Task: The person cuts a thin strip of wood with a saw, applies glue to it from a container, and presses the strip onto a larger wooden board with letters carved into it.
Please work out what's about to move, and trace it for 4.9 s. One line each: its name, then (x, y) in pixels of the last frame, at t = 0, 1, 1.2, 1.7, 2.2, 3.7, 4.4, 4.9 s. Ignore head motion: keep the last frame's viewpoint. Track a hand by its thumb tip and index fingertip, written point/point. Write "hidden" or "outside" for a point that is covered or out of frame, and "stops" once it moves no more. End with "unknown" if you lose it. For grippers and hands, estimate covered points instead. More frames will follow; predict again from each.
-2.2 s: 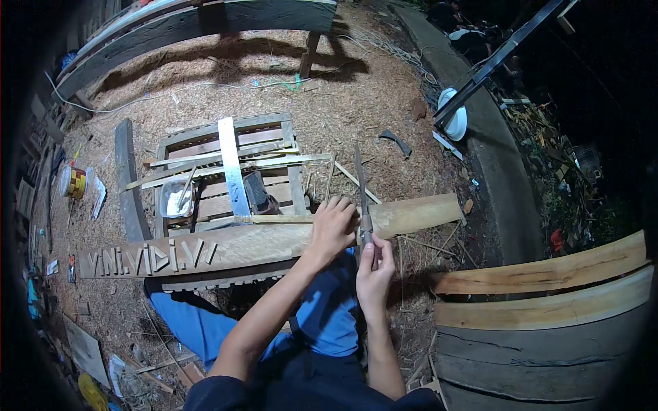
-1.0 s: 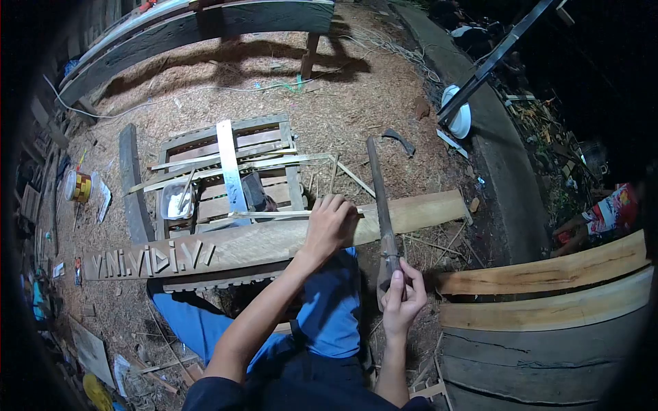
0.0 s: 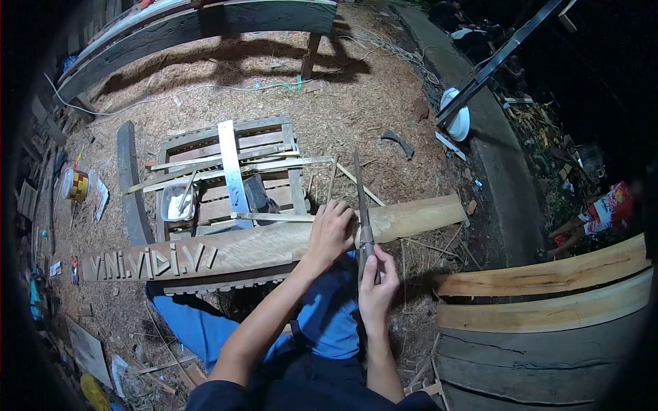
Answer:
hand saw with brown handle: (364, 214) (364, 211) (365, 212) (364, 214) (367, 222) (368, 236) (367, 203) (289, 188)
thin wood strip: (297, 218) (298, 222) (297, 222) (298, 223) (300, 223) (300, 225) (293, 226) (183, 246)
long wooden board with letters: (276, 245) (276, 245) (276, 245) (278, 246) (276, 239) (266, 234) stops
left hand: (352, 227)/(351, 215) (351, 224)/(350, 216) (352, 224)/(351, 216) (351, 229)/(351, 214) (351, 235)/(352, 220) (349, 228)/(350, 216) (340, 232)/(348, 216) (237, 230)/(237, 222)
right hand: (371, 254)/(372, 245) (375, 246)/(374, 238) (375, 247)/(373, 242) (374, 251)/(374, 245) (373, 260)/(373, 252) (379, 278)/(378, 271) (379, 253)/(380, 242) (296, 226)/(301, 210)

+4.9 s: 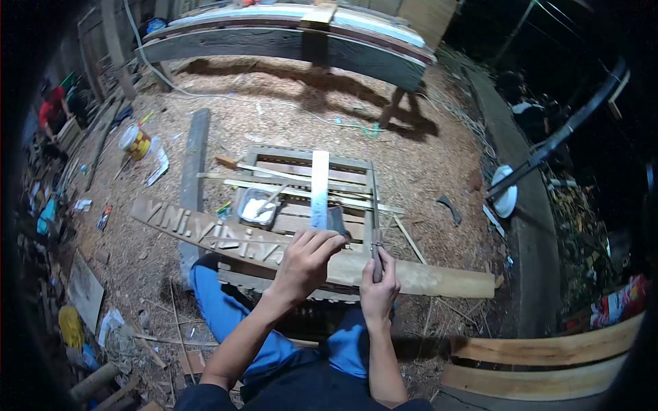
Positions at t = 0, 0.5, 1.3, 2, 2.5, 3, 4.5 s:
hand saw with brown handle: (376, 226) (338, 222) stops
thin wood strip: (280, 245) (213, 258) (216, 266) (202, 272) (212, 272) (237, 276) (233, 279)
left hand: (335, 247)/(339, 240) (258, 263)/(265, 253) (263, 278)/(269, 263) (255, 286)/(256, 271) (266, 274)/(265, 259) (287, 276)/(298, 257) (296, 279)/(301, 265)
right hand: (374, 258)/(381, 246) (306, 241)/(304, 250) (285, 265)/(279, 274) (274, 273)/(266, 281) (277, 267)/(277, 269) (308, 264)/(313, 262) (311, 263)/(309, 283)

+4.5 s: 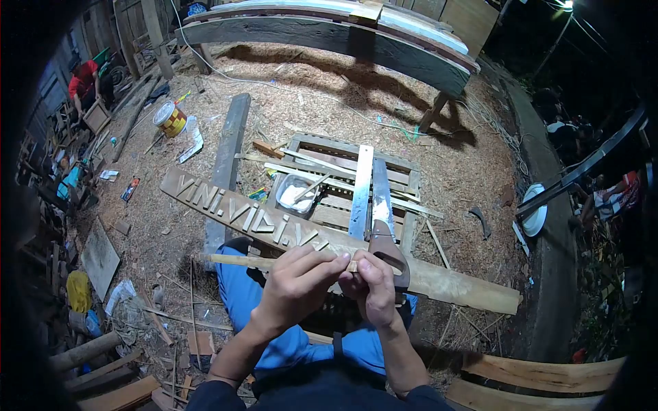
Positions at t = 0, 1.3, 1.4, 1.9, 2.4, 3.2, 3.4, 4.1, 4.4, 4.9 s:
thin wood strip: (270, 263) (271, 269) (270, 269) (271, 270) (276, 284) (275, 278) (274, 276) (273, 263) (263, 266) (262, 254)
left hand: (338, 270)/(348, 256) (326, 272)/(346, 253) (323, 273)/(343, 253) (329, 271)/(334, 259) (330, 285)/(342, 269) (326, 284)/(337, 273) (324, 284)/(337, 270) (335, 277)/(338, 264) (325, 274)/(330, 261) (327, 262)/(328, 250)
right hand: (358, 255)/(352, 276) (351, 263)/(358, 262) (350, 264)/(357, 264) (353, 269)/(360, 270) (356, 279)/(365, 280) (347, 279)/(357, 281) (348, 276)/(359, 280) (348, 273)/(343, 283) (345, 263)/(331, 281) (356, 255)/(342, 271)

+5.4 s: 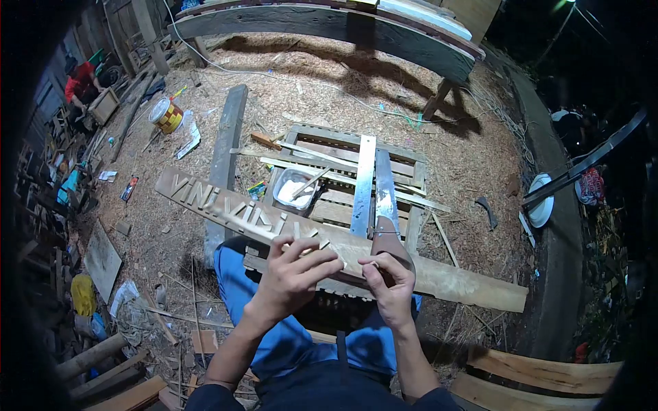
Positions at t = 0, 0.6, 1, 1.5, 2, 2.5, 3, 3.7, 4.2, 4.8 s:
thin wood strip: (269, 236) (397, 244) (399, 239) (393, 254) (403, 259) (375, 203) (378, 201) (381, 195) stops
wooden glue applicator stick: (309, 183) (309, 183) (309, 183) (309, 183) (309, 183) (309, 183) (309, 183) (310, 182) (317, 189) (355, 206)
tiny wood piece: (370, 264) hidden hidden hidden hidden hidden hidden (277, 208) (275, 199) (297, 212)
left hand: (314, 275)/(340, 259) (369, 267)/(370, 261) (363, 275)/(363, 269) (350, 289)/(352, 282) (366, 278)/(364, 272) (362, 248)/(364, 239) (353, 256)/(358, 233) (277, 212)/(274, 201) (274, 204)/(269, 195) (296, 213)/(295, 210)
right hand: (365, 263)/(358, 261) (391, 247)/(384, 247) (381, 247)/(380, 245) (376, 266)/(375, 257) (385, 263)/(386, 254) (376, 237)/(377, 227) (365, 242)/(363, 229) (308, 194)/(305, 181) (314, 183)/(310, 176) (349, 200)/(351, 199)

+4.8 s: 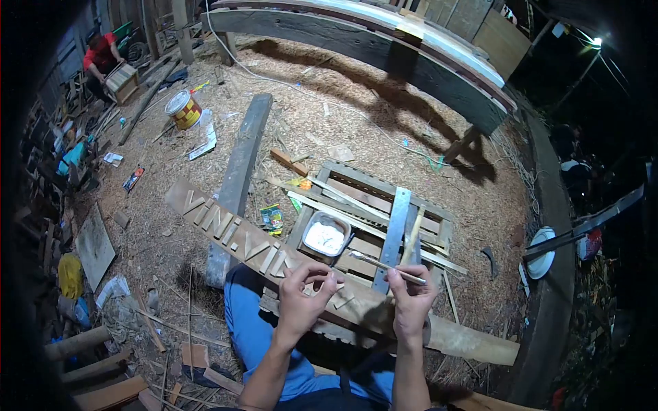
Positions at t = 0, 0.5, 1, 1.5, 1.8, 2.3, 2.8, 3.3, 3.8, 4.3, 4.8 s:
wooden glue applicator stick: (388, 268) (423, 312) (419, 334) (411, 337) (407, 339) (405, 339) (404, 337) (408, 338) (417, 336) stops
tiny wood piece: (334, 272) (364, 310) (367, 317) (367, 313) (366, 314) (363, 311) (363, 311) (366, 316) (369, 317) (370, 322) (370, 324)
left hand: (333, 274)/(332, 270) (366, 310)/(361, 297) (372, 321)/(365, 308) (368, 317)/(365, 303) (368, 319)/(368, 304) (363, 317)/(365, 301) (359, 315)/(357, 303) (365, 321)/(368, 305) (366, 321)/(366, 310) (367, 325)/(368, 314) (368, 327)/(368, 316)
right hand: (388, 268)/(390, 267) (435, 318)/(433, 311) (430, 341)/(427, 331) (424, 339)/(414, 331) (417, 341)/(410, 334) (416, 342)/(408, 336) (416, 343)/(407, 335) (423, 343)/(413, 335) (435, 338)/(424, 332) stops

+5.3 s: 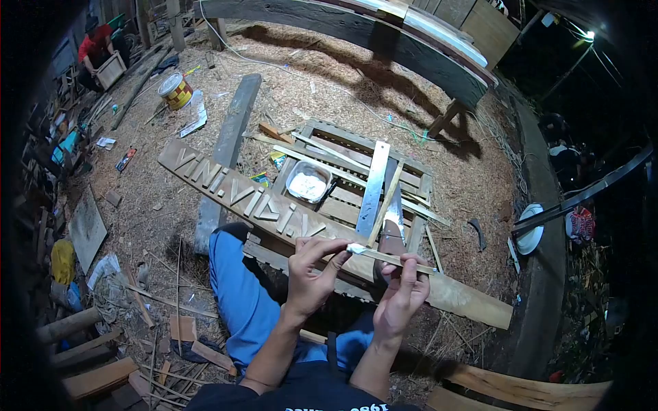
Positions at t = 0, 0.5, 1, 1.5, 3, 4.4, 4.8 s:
wooden glue applicator stick: (393, 259) (399, 260) (396, 262) (399, 262) (430, 267) (412, 259) (402, 256)
tiny wood piece: (350, 248) (350, 247) (352, 250) (354, 250) (355, 261) stops
left hand: (349, 252)/(348, 240) (348, 250)/(347, 238) (349, 252)/(350, 239) (351, 254)/(351, 241) (352, 267)/(352, 259) (329, 254)/(325, 234) (328, 251)/(325, 235)
right hand: (415, 259)/(404, 256) (420, 259)/(410, 256) (416, 260)/(405, 257) (422, 262)/(411, 259) (451, 270)/(442, 265) (429, 260)/(419, 255) (418, 256)/(408, 253)

